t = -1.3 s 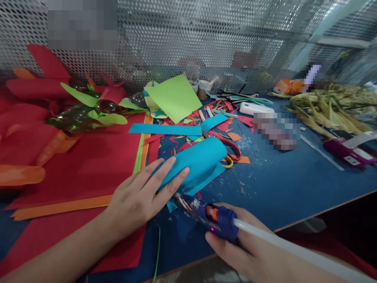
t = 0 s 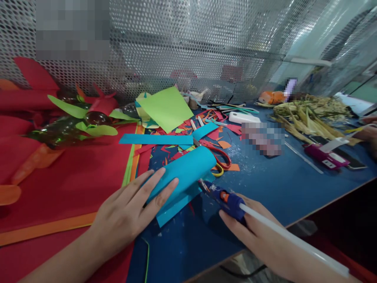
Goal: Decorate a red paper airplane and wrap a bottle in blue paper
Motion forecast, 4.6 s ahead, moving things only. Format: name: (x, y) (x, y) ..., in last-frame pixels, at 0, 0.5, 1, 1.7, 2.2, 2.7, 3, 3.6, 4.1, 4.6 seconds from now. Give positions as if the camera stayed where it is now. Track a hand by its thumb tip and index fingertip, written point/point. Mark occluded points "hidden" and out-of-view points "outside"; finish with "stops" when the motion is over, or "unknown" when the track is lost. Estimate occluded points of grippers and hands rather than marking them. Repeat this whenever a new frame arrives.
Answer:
bottle wrapped in blue paper: (181, 177) (182, 177) (182, 176) (182, 176) (181, 177) (176, 174) (173, 172) (177, 188) (178, 191) (181, 194)
dark blue hot glue gun: (226, 200) (213, 213) (237, 189) (224, 198) (279, 183) (252, 156) stops
right hand: (224, 207)/(221, 221) (210, 221)/(209, 234) (232, 199)/(233, 209) (221, 206)/(224, 222) (260, 192)/(258, 203) (260, 165)/(251, 155) (246, 166)/(242, 142) (221, 183)/(232, 182) (218, 187)/(223, 191) (225, 198)/(223, 205)

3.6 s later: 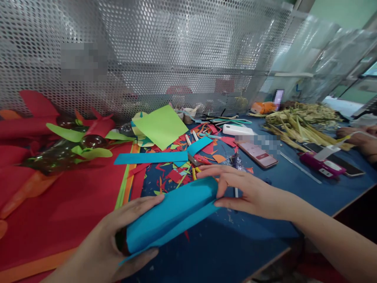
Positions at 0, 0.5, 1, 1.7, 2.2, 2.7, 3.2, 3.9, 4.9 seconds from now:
bottle wrapped in blue paper: (171, 213) (172, 216) (175, 219) (177, 221) (176, 220) (175, 219) (175, 216) (178, 216) (179, 215)
left hand: (153, 236)/(158, 197) (148, 243)/(159, 200) (152, 247)/(167, 203) (150, 254)/(164, 216) (150, 255)/(162, 216) (150, 248)/(164, 214) (152, 243)/(163, 211) (151, 236)/(165, 212) (156, 244)/(169, 212)
right hand: (214, 206)/(225, 204) (212, 210)/(218, 214) (220, 223)/(218, 230) (219, 225)/(223, 230) (222, 221)/(230, 228) (222, 224)/(222, 236) (218, 209)/(222, 221) (219, 207)/(224, 216) (214, 219)/(216, 224)

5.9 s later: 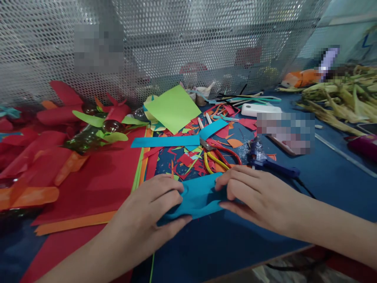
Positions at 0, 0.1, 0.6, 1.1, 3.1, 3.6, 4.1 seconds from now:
bottle wrapped in blue paper: (197, 197) (197, 195) (195, 196) (194, 198) (196, 195) (166, 126) (160, 182)
left hand: (188, 213)/(182, 206) (189, 212)/(180, 207) (185, 205)/(175, 208) (183, 219)/(168, 216) (161, 225)/(167, 166) (143, 122)/(170, 112) unknown
right hand: (220, 200)/(227, 207) (220, 196)/(226, 204) (219, 190)/(225, 202) (218, 191)/(226, 203) (220, 210)/(208, 168) (190, 156)/(199, 113) (190, 178)/(191, 123)

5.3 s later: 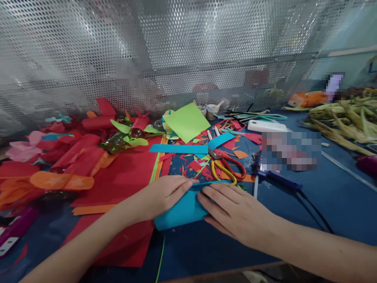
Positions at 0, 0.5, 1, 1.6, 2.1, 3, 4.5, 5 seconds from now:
bottle wrapped in blue paper: (190, 206) (189, 206) (192, 206) (198, 207) (202, 205) (194, 207) (196, 203) (198, 198)
dark blue hot glue gun: (270, 175) (270, 175) (270, 175) (270, 175) (270, 175) (270, 175) hidden (290, 214)
left hand: (192, 184)/(200, 184) (190, 183)/(196, 184) (191, 188)/(198, 183) (193, 194)/(202, 192) (199, 215)/(199, 205) (175, 219)/(178, 188) (177, 224)/(175, 177) (179, 219)/(170, 174)
right hand: (204, 215)/(197, 197) (205, 212)/(195, 197) (208, 215)/(202, 198) (212, 200)/(204, 185) (214, 205)/(200, 199) (218, 201)/(202, 194) unknown

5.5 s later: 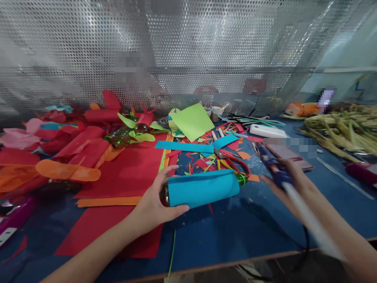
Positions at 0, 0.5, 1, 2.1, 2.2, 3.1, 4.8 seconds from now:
bottle wrapped in blue paper: (204, 189) (206, 188) (197, 195) (199, 194) (198, 195) (203, 191) (201, 184)
dark blue hot glue gun: (280, 188) (265, 175) (265, 175) (265, 175) (265, 175) (265, 175) (234, 216)
left hand: (188, 206)/(178, 168) (190, 203)/(179, 168) (191, 214)/(175, 174) (190, 214)/(181, 192) (190, 215)/(180, 190) (185, 207)/(178, 186) (190, 206)/(187, 176)

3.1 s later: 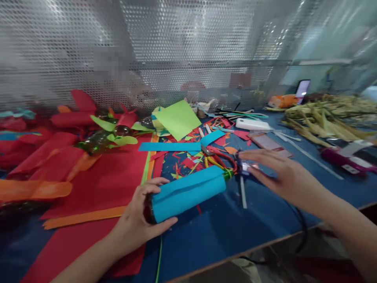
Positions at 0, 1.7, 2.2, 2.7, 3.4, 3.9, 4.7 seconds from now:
bottle wrapped in blue paper: (188, 193) (186, 187) (186, 188) (185, 188) (183, 187) (181, 185) (182, 189)
dark blue hot glue gun: (247, 167) (217, 219) (218, 226) (227, 210) (249, 189) (277, 165) (260, 176)
left hand: (171, 213)/(161, 192) (175, 212)/(170, 181) (175, 212)/(167, 179) (175, 211)/(167, 179) (172, 208)/(167, 184) (167, 204)/(164, 185) (169, 214)/(168, 197)
right hand: (247, 171)/(234, 161) (211, 266)/(186, 235) (209, 266)/(182, 241) (221, 248)/(211, 225) (236, 202)/(250, 232) (270, 168)/(267, 169) (200, 203)/(183, 186)

